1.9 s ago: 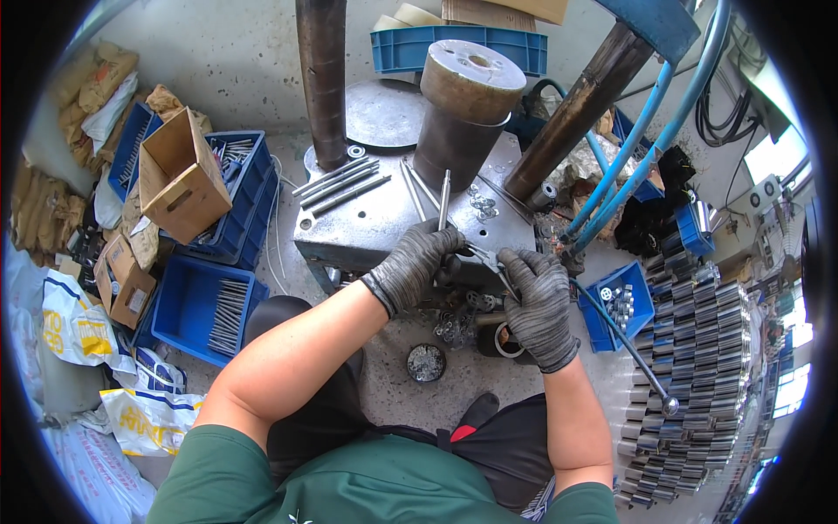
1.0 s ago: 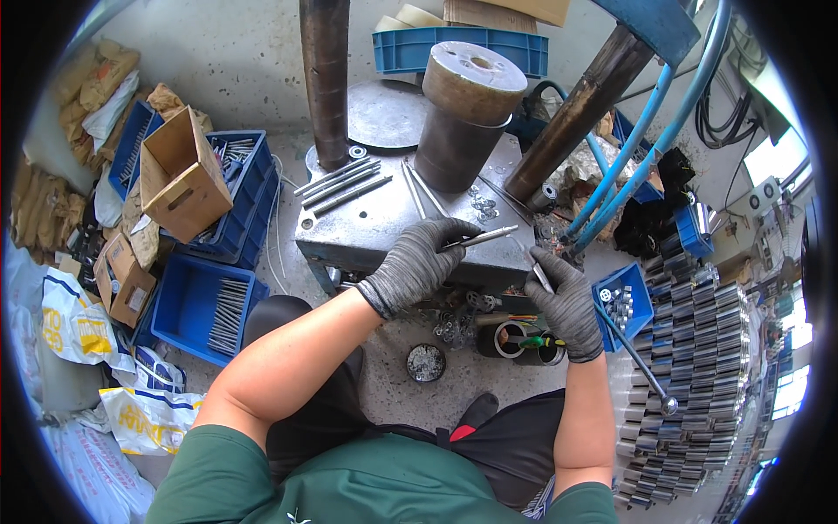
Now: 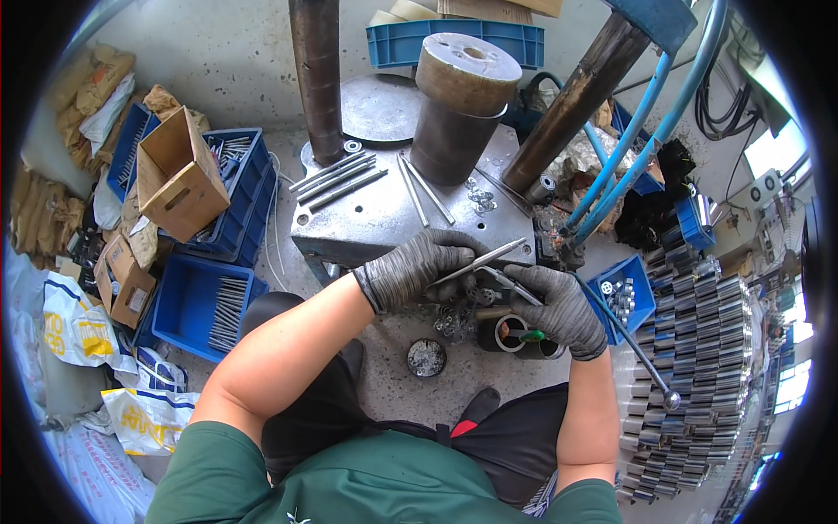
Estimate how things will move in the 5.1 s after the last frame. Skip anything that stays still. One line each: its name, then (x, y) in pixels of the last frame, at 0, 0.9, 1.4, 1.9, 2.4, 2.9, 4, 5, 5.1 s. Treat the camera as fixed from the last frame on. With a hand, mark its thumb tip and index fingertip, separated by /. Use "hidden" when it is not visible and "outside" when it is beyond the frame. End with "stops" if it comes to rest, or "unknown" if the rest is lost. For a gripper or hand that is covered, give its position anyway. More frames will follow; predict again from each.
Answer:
metal snap-ring pliers: (507, 282) (506, 279) (532, 252) (528, 247) (532, 248) (553, 265) (572, 306) (568, 320) (573, 322)
steel rod: (479, 262) (471, 261) (434, 201) hidden hidden hidden hidden hidden hidden
bunch of steel rods: (338, 179) (338, 179) (338, 179) (349, 179) (354, 210) (337, 237) (209, 279) (237, 305) (241, 297)
left hand: (475, 257)/(485, 260) (472, 252)/(489, 257) (432, 225)/(436, 217) (349, 200)/(352, 172) (347, 219)/(367, 189) (353, 253)/(358, 234) (214, 258)/(213, 262) (239, 302)/(237, 305) (245, 296)/(242, 298)
right hand: (513, 307)/(509, 273) (508, 300)/(505, 260) (531, 282)/(519, 249) (525, 274)/(518, 247) (528, 275)/(520, 253) (551, 299)/(544, 280) (574, 318)/(574, 308) (568, 329)/(567, 322) (573, 330)/(572, 324)

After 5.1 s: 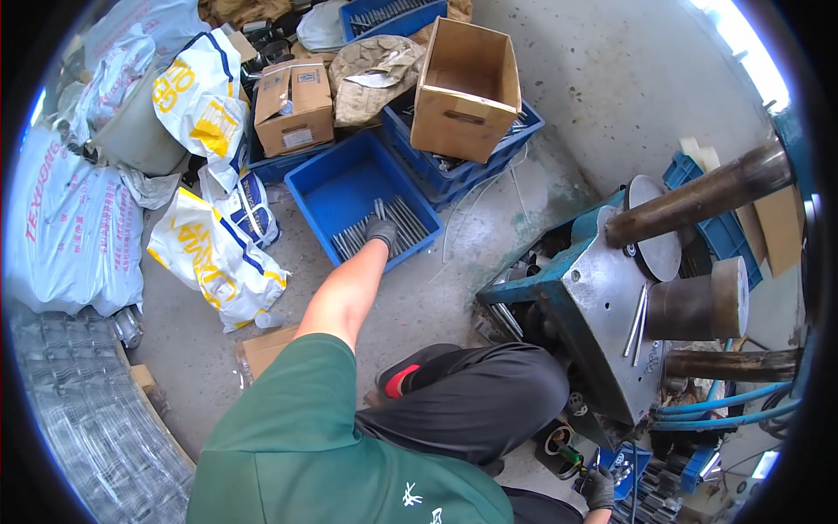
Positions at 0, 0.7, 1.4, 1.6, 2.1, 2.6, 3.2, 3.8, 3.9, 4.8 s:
metal snap-ring pliers: (596, 461) (593, 458) (592, 457) (589, 459) (589, 461) (588, 455) (587, 460) (584, 456) (583, 455) (625, 372)
left hand: (385, 223)/(378, 220) (381, 240)/(381, 239) (368, 216)/(369, 199) (371, 217)/(363, 202) (374, 231)/(352, 210) (365, 225)/(350, 201) (369, 231)/(353, 202) (368, 232)/(359, 202) (369, 228)/(360, 202) (623, 339)/(638, 322)
right hand: (592, 467)/(593, 462) (586, 468)/(591, 460) (585, 469)/(589, 461) (584, 468)/(589, 459) (583, 470)/(587, 461) (581, 467)/(583, 459) (580, 471)/(583, 462) (576, 465)/(577, 456) (576, 465)/(577, 455) (624, 384)/(631, 371)

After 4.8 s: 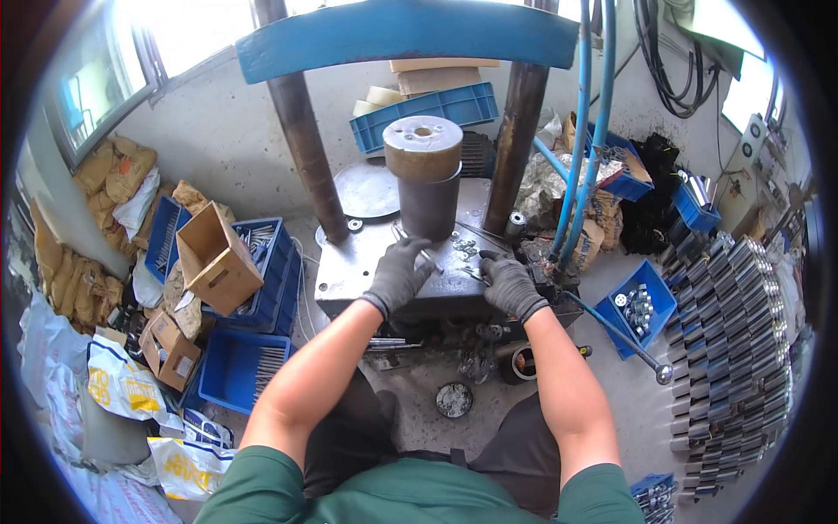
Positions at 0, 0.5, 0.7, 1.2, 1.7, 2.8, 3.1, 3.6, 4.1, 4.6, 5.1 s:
metal snap-ring pliers: (477, 276) (482, 264) (480, 269) (437, 300) (480, 282) (507, 276) (492, 284) (480, 288) (498, 291) (522, 278) (499, 296)
steel rod: (406, 250) (400, 253) (395, 258) (394, 260) (378, 255) (462, 272) (444, 261) (428, 254) (441, 247) (468, 265) (474, 278)
steel rod: (422, 252) (409, 254) (402, 253) stops
left hand: (428, 268)/(426, 245) (417, 265)/(409, 258) (393, 257)/(389, 250) (400, 265)/(379, 236) (382, 264)/(368, 236) (478, 287)/(474, 287) (460, 270)/(456, 272) (445, 265)/(441, 267) (449, 263)/(451, 268) (454, 277)/(456, 268) (457, 281)/(466, 271)
right hand: (487, 282)/(483, 268) (485, 273)/(483, 262) (482, 276)/(478, 264) (447, 301)/(447, 291) (470, 290)/(476, 284) (482, 293)/(488, 284) (477, 303)/(479, 279) (498, 307)/(487, 271) (505, 299)/(497, 272) (522, 294)/(520, 269) (505, 314)/(500, 290)

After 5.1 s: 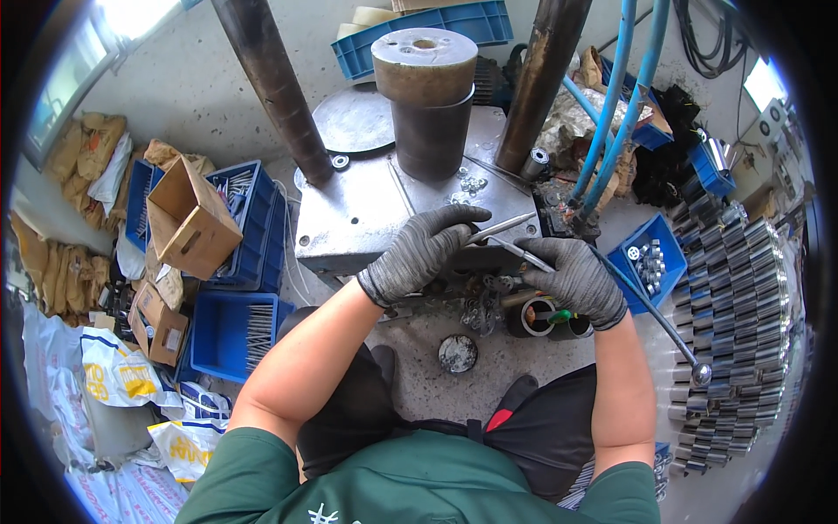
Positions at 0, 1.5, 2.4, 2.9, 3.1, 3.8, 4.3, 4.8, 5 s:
metal snap-ring pliers: (521, 253) (452, 251) (517, 199) (533, 189) (530, 190) (502, 231) (480, 254) (522, 193) (527, 198)
steel rod: (492, 231) (400, 166) (417, 177) (472, 198) (481, 198) (477, 204) (455, 196) (439, 203) (436, 203)
left hand: (472, 235)/(482, 220) (405, 195)/(414, 164) (428, 190)/(433, 164) (486, 218)/(483, 206) (495, 220)/(492, 211) (490, 228)/(489, 221) (475, 219)/(474, 222) (458, 202)/(457, 205) (455, 203)/(455, 205)
right hand: (529, 277)/(521, 244) (464, 264)/(465, 237) (497, 218)/(507, 210) (505, 209)/(511, 200) (501, 213)/(508, 204) (492, 233)/(498, 222) (479, 252)/(479, 238) (505, 212)/(515, 197) (508, 222)/(517, 192)

